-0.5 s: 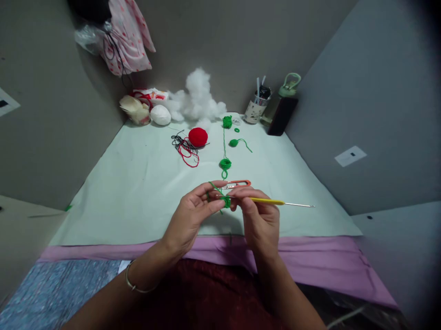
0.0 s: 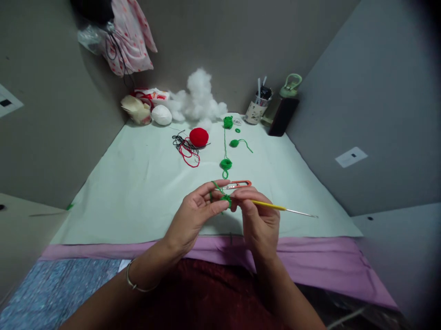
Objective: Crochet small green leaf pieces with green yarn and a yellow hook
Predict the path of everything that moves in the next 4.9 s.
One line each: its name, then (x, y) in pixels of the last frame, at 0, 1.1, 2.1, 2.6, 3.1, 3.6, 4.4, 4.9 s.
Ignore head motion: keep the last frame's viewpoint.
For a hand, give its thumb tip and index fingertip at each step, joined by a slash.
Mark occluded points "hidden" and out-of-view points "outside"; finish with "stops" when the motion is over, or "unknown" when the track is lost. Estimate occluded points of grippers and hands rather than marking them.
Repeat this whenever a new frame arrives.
yellow crochet hook: (269, 205) (260, 194) (276, 202) (249, 244) (255, 227) (266, 204) (269, 195) (263, 232)
left hand: (232, 200)/(229, 180) (230, 207)/(227, 191) (225, 204)/(227, 187) (231, 203)/(231, 183) (232, 202)/(230, 182) (232, 204)/(232, 189) (228, 201)/(227, 184) (225, 201)/(225, 180)
right hand: (242, 199)/(235, 198) (252, 193)/(244, 197) (254, 201)/(245, 203) (232, 215)/(227, 208) (232, 207)/(225, 200) (240, 198)/(233, 198) (252, 194)/(242, 196) (235, 213)/(225, 207)

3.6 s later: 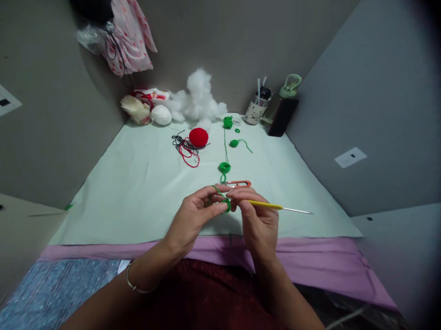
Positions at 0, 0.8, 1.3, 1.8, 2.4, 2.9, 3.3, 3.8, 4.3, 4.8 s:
yellow crochet hook: (265, 204) (268, 195) (262, 232) (268, 203) (266, 201) (274, 216) (275, 219) (271, 211) (278, 212) (242, 243)
left hand: (231, 204)/(231, 189) (227, 201)/(227, 184) (224, 201)/(224, 180) (227, 199)/(224, 179) (224, 195)/(224, 180) (226, 197)/(226, 189) (224, 195)/(215, 172) (228, 200)/(220, 175) (226, 202)/(219, 174) (230, 201)/(224, 177)
right hand: (239, 198)/(232, 198) (251, 194)/(241, 196) (234, 213)/(224, 207) (245, 198)/(236, 198) (245, 196)/(237, 195) (247, 204)/(239, 199) (249, 206)/(239, 203) (245, 202)/(236, 200) (250, 206)/(238, 206) (231, 213)/(221, 207)

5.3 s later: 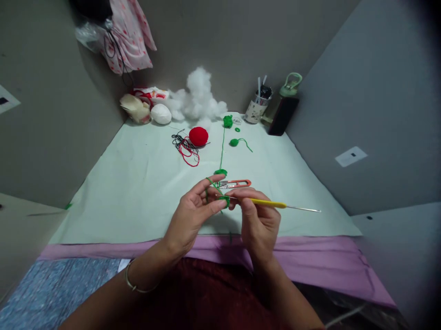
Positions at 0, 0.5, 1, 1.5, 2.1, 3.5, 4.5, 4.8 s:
yellow crochet hook: (267, 203) (265, 202) (268, 195) (242, 245) (249, 233) (262, 194) (255, 241) (276, 201)
left hand: (230, 200)/(225, 177) (226, 198)/(226, 182) (226, 202)/(227, 184) (228, 204)/(228, 182) (229, 200)/(229, 182) (231, 204)/(231, 184) (227, 203)/(224, 178) (225, 199)/(226, 181)
right hand: (239, 199)/(230, 195) (242, 195)/(235, 195) (254, 194)/(243, 197) (227, 214)/(220, 208) (229, 208)/(223, 200) (246, 192)/(237, 195) (229, 213)/(221, 205) (248, 198)/(239, 196)

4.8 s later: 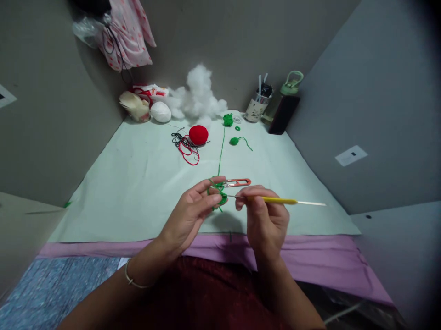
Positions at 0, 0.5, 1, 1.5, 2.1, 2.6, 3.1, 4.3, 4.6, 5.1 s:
yellow crochet hook: (278, 201) (268, 215) (266, 194) (262, 231) (269, 207) (265, 203) (276, 200) (271, 212) (266, 201) (267, 198)
loose green yarn bundle: (218, 186) (218, 186) (218, 186) (218, 186) hidden hidden hidden (218, 210) stops
right hand: (250, 197)/(241, 195) (242, 202)/(236, 195) (250, 192)/(239, 193) (232, 213)/(224, 204) (238, 201)/(230, 196) (243, 195)/(234, 195) (251, 198)/(240, 196) (243, 200)/(236, 194) (242, 195)/(234, 194) (245, 195)/(236, 194)

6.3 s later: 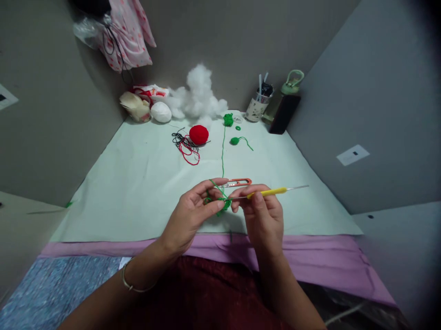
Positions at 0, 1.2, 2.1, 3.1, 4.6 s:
yellow crochet hook: (267, 192) (269, 201) (268, 199) (274, 227) (276, 203)
loose green yarn bundle: (220, 211) (206, 202) (206, 202) (206, 201) (214, 215)
right hand: (254, 192)/(242, 195) (243, 195)/(235, 194) (243, 193)/(236, 192) (239, 212)/(229, 207) (246, 196)/(240, 192)

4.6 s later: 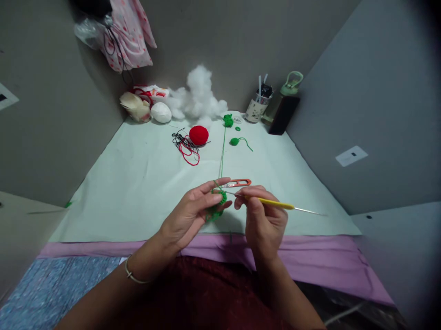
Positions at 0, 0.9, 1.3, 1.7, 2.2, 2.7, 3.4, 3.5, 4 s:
yellow crochet hook: (276, 204) (270, 210) (277, 212) (273, 212) (280, 204) (241, 245) (250, 237) (278, 209) (265, 196)
loose green yarn bundle: (214, 215) (208, 204) (205, 200) (206, 202) (206, 204) (209, 210) (213, 218) (216, 215) hidden
left hand: (229, 195)/(233, 180) (230, 197)/(224, 174) (226, 195)/(222, 175) (230, 198)/(219, 171) (229, 200)/(220, 172) (232, 202)/(225, 175) (230, 199)/(231, 181) stops
right hand: (246, 196)/(240, 192) (243, 201)/(237, 196) (250, 201)/(244, 197) (247, 201)/(239, 198) (255, 201)/(244, 201) (227, 215)/(222, 207) (233, 208)/(227, 200) (246, 201)/(237, 196) (244, 194)/(236, 192)

